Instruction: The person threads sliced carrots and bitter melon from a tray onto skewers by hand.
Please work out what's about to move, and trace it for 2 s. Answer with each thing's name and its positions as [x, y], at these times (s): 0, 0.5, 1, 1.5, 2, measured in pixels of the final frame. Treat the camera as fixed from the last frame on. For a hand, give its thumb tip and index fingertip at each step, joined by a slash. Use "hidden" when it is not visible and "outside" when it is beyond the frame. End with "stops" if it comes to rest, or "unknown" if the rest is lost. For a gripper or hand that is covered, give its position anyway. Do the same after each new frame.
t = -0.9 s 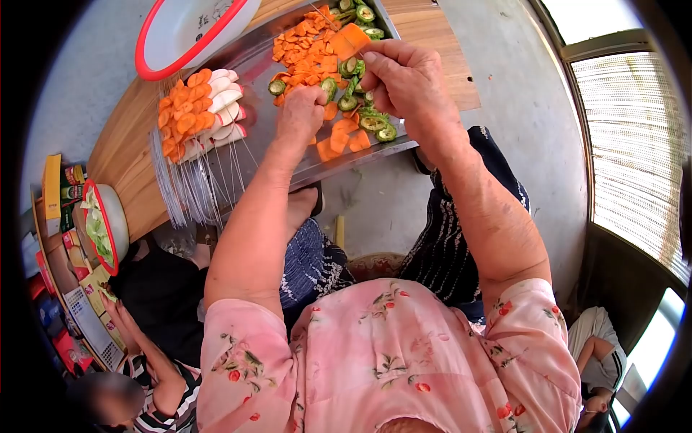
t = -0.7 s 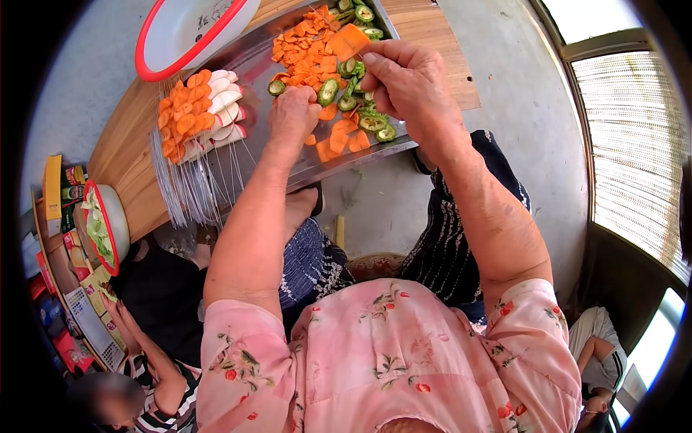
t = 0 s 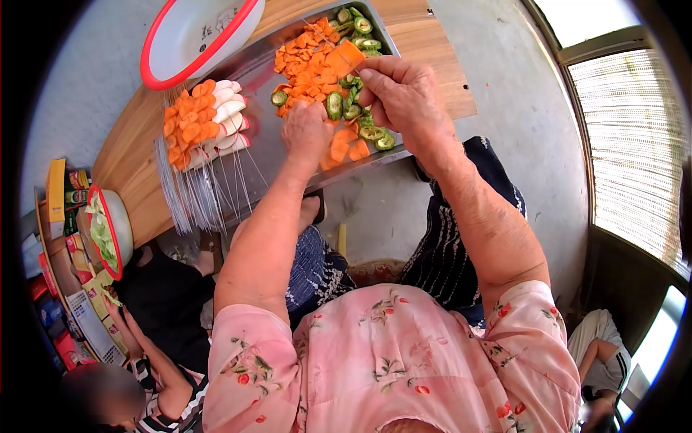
thin skewer with a square carrot slice: [345, 58] [349, 60] [331, 86] [327, 96] [326, 94]
left hand: [325, 123]/[320, 118] [313, 105]/[311, 105] [261, 70]/[260, 65] [261, 69]/[262, 64] [270, 68]/[268, 63]
right hand: [367, 73]/[357, 75] [372, 73]/[359, 77] [352, 99]/[347, 100] [346, 103]/[340, 106] [344, 104]/[341, 107]

